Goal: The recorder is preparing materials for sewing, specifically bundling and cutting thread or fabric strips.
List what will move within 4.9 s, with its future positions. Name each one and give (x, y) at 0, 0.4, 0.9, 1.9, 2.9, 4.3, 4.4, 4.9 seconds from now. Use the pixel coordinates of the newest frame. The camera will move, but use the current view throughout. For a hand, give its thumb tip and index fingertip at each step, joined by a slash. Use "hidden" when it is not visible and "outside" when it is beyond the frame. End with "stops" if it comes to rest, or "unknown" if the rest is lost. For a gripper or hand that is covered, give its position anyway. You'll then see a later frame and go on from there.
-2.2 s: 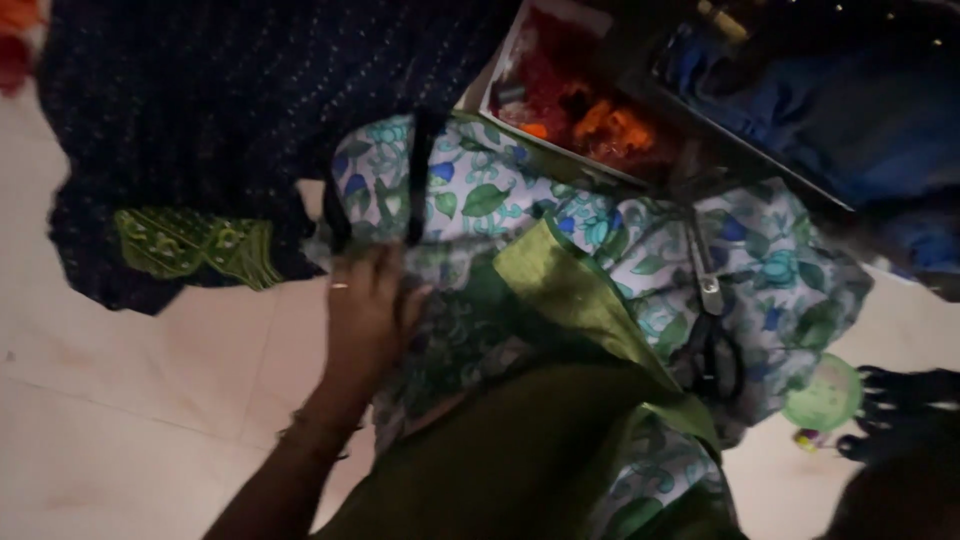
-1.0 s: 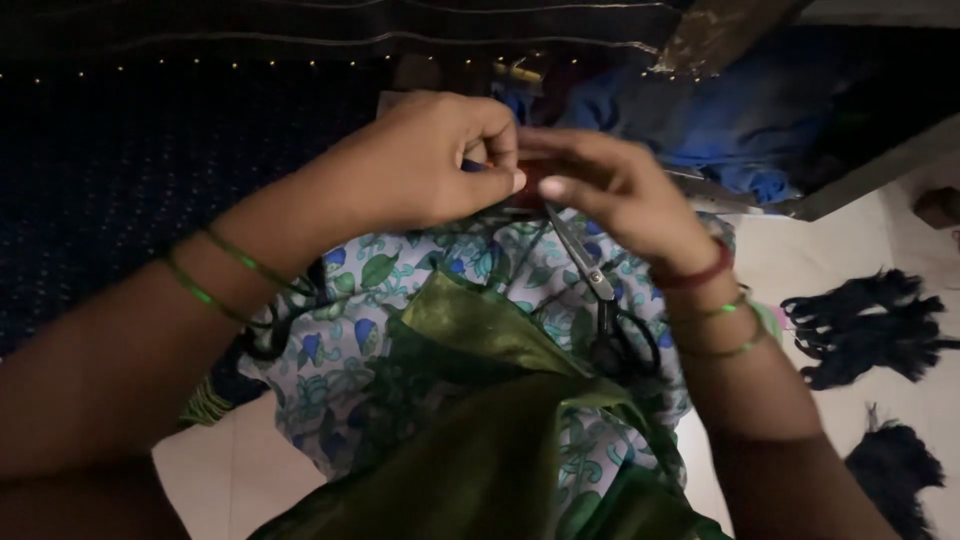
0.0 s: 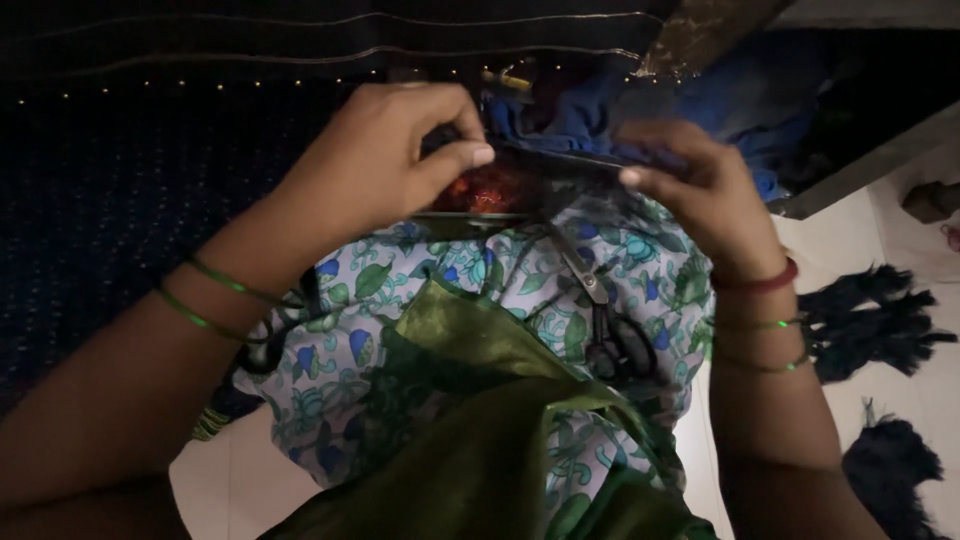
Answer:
dark navy thread bundle: (555, 158) (514, 188) (545, 182) (527, 241) (507, 269) (467, 207) (440, 226) (446, 222)
left hand: (487, 155)/(471, 142) (492, 169)/(491, 157) (466, 156)/(449, 150) (458, 232)/(452, 248) (456, 254)/(441, 295) (405, 176)/(422, 203) (419, 181)/(436, 203) (324, 159)/(341, 178)
right hand: (627, 176)/(624, 139) (544, 192)/(538, 190) (634, 212)/(629, 219) (604, 252)/(596, 254) (568, 271)/(560, 270) (519, 215)/(513, 201) (449, 249)/(439, 217) (559, 244)/(554, 246)

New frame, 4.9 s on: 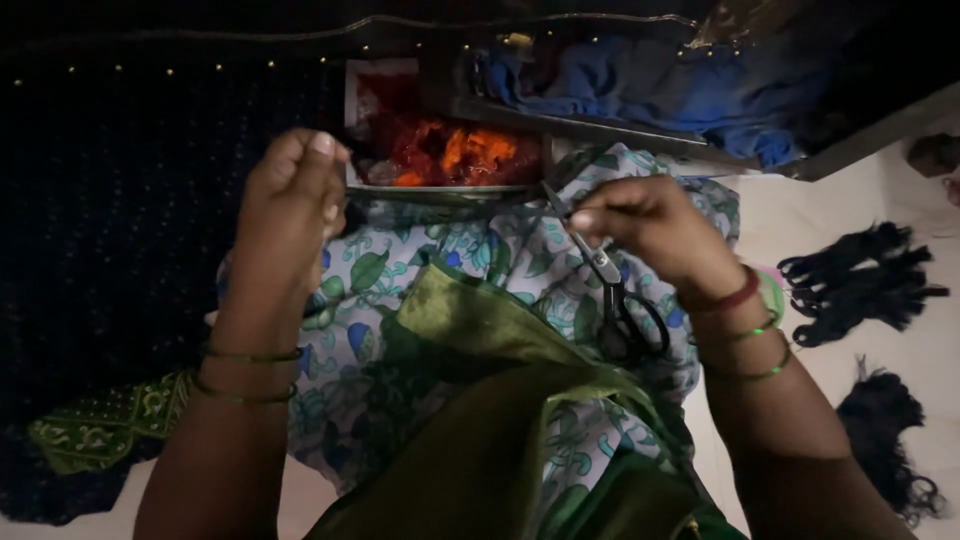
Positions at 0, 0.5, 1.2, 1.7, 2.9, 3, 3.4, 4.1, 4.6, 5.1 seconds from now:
dark navy thread bundle: (458, 202) (455, 189) (451, 168) hidden (494, 156) (469, 173) (401, 243) (540, 241) (552, 217) (520, 191)
dark navy thread strand bundle: hidden hidden hidden (282, 383) (396, 316) (396, 316) (396, 316) (396, 316) (396, 316) hidden
left hand: (325, 136)/(344, 157) (64, 160)/(77, 164) (414, 168)/(425, 183) (104, 506)/(103, 520) (462, 156)/(451, 153) (383, 168)/(378, 171) (223, 302)/(239, 316) (552, 243)/(541, 220) (542, 235)/(535, 229) (502, 196)/(500, 194)
right hand: (578, 223)/(572, 225) outside/(935, 170) (510, 165)/(492, 158) (412, 273)/(408, 268) (534, 176)/(523, 180) (546, 185)/(535, 187) (491, 209)/(485, 218) (546, 250)/(538, 253) (612, 234)/(606, 238) (630, 353)/(651, 318)

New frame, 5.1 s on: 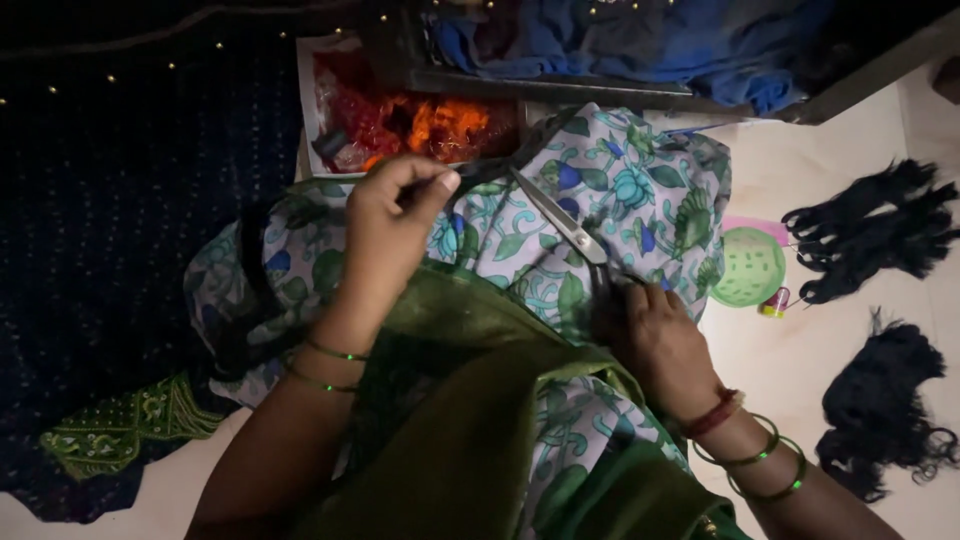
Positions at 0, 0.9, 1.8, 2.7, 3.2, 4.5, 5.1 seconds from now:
dark navy thread bundle: (473, 172) (398, 190) (416, 217) (453, 201) (469, 199) (522, 212) (504, 216)
black-handled metal scissors: (591, 249) (498, 236) (549, 247) stops
long sewing needle: hidden hidden hidden hidden hidden (533, 238) (556, 289)
round green perforated lid: (747, 267) (747, 267) (747, 267) (725, 264) (727, 294) stops
left hand: (453, 180)/(451, 177) (398, 144)/(390, 151) (424, 156)/(407, 155) (467, 168)/(462, 160) (472, 179)/(468, 171) (510, 219)/(515, 212) (493, 222)/(499, 219)
right hand: (608, 331)/(628, 293) (543, 328)/(539, 313) (787, 243)/(782, 236) (722, 251)/(724, 259) (750, 212)/(756, 216) (543, 253)/(541, 243) (579, 249)/(561, 242)

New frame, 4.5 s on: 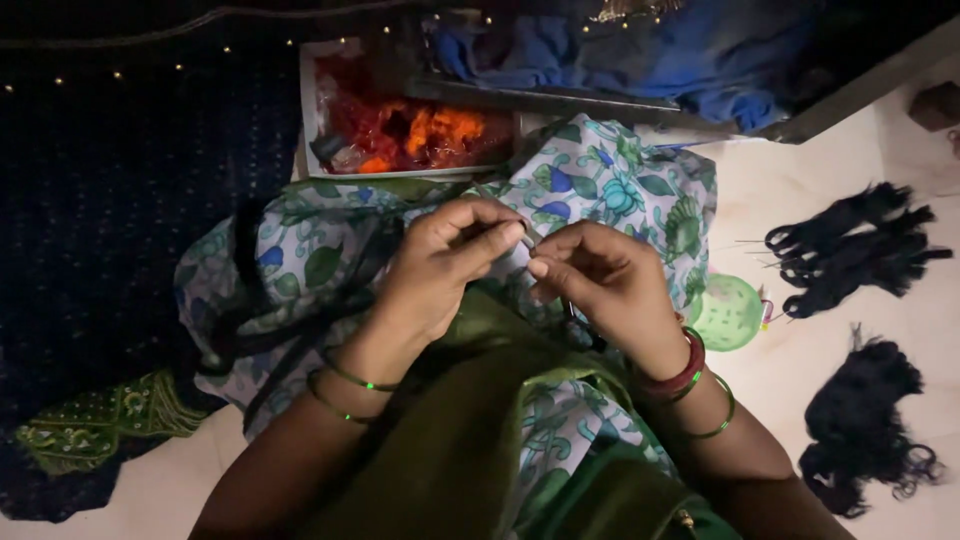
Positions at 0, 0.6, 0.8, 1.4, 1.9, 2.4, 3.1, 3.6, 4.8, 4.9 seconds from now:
dark navy thread bundle: (522, 226) (504, 231) (500, 230) (509, 239) (509, 244) (507, 245) (507, 265) (497, 258) (441, 165) (449, 154)
long sewing needle: (533, 252) (557, 304) (558, 321) (516, 253) (513, 257) (511, 258) (518, 260) (507, 260) (457, 192) (457, 160)
left hand: (510, 234)/(515, 227) (494, 236)/(499, 233) (493, 240)/(498, 236) (496, 248)/(505, 244) (498, 249)/(499, 248) (502, 255)/(506, 249) (516, 282)/(522, 267) (508, 276)/(506, 258) (394, 136)/(437, 160) (375, 91)/(418, 128)
right hand: (543, 267)/(540, 258) (579, 264)/(561, 257) (566, 281)/(550, 261) (528, 280)/(523, 268) (521, 278)/(519, 268) (518, 278)/(514, 266) (529, 260)/(528, 253) (517, 262)/(516, 247) (489, 228)/(488, 225) (499, 216)/(495, 214)

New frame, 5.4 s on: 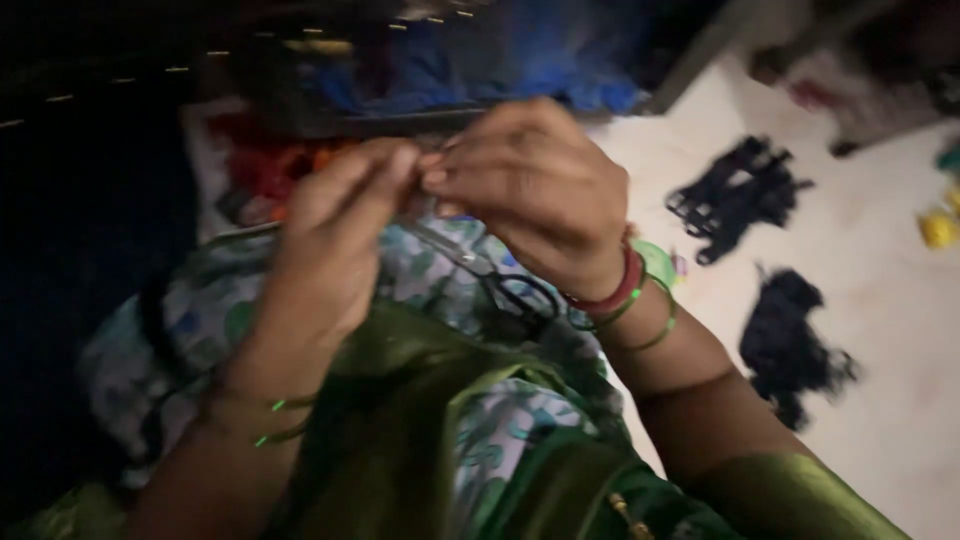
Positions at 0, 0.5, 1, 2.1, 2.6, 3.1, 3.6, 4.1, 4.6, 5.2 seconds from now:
dark navy thread bundle: (423, 177) (596, 239) (694, 198) hidden hidden hidden hidden hidden hidden hidden
dark navy thread bundle: hidden hidden hidden (136, 386) (166, 417) (145, 415) (216, 330) (303, 291) (223, 330) (218, 239)
long sewing needle: (430, 162) (741, 123) (868, 120) hidden hidden hidden hidden hidden hidden hidden
left hand: (396, 161)/(423, 165) (522, 323)/(496, 343) (479, 302)/(478, 292) (193, 383)/(136, 377) (191, 405)/(191, 412) (176, 408)/(195, 425) (126, 396)/(141, 417) (376, 281)/(351, 248) (368, 273)/(363, 265) (283, 214)/(279, 218)
right hand: (453, 194)/(439, 165) (755, 111)/(749, 85) (915, 108)/(954, 71) unknown

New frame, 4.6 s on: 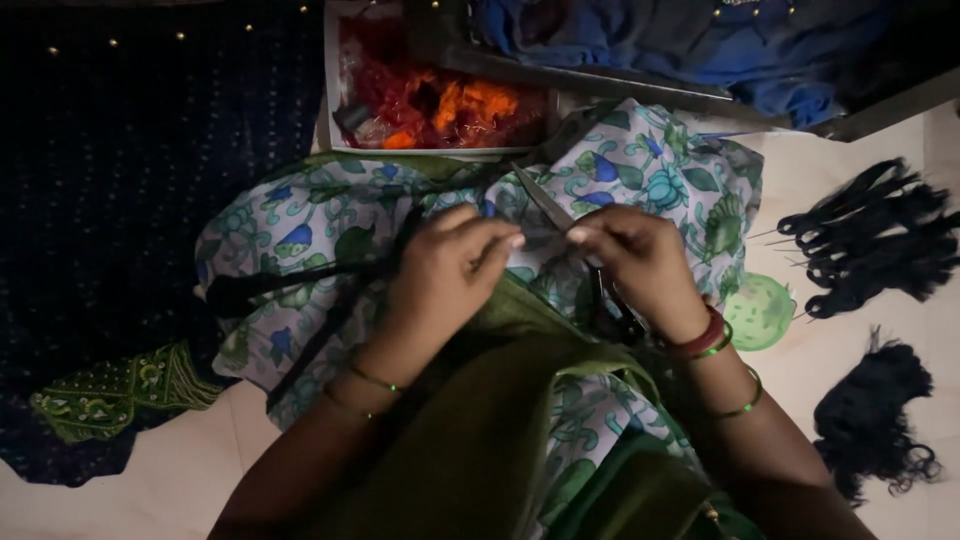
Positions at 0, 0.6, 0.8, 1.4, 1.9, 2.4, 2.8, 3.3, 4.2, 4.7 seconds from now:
dark navy thread bundle: (398, 267) (426, 175) (430, 145) (430, 181) (432, 141) (432, 158) (447, 171) (501, 178) (528, 201) (526, 207)
black-handled metal scissors: (578, 240) (610, 260) (595, 260) (528, 249) (587, 249) (596, 221) (596, 221) (596, 221) hidden hidden
left hand: (516, 242)/(513, 231) (456, 157)/(449, 160) (423, 142)/(430, 139) (432, 138)/(425, 154) (441, 134)/(434, 139) (443, 136)/(430, 139) (456, 154)/(445, 153) (501, 167)/(499, 170) (514, 207)/(517, 200) (518, 216)/(519, 210)
right hand: (576, 237)/(574, 236) (623, 329)/(633, 286) (622, 342)/(611, 314) (569, 328)/(566, 318) (591, 303)/(601, 287) (733, 282)/(732, 287) (706, 297)/(706, 295) (745, 293)/(754, 306) (546, 242)/(547, 231) (537, 246)/(541, 237)

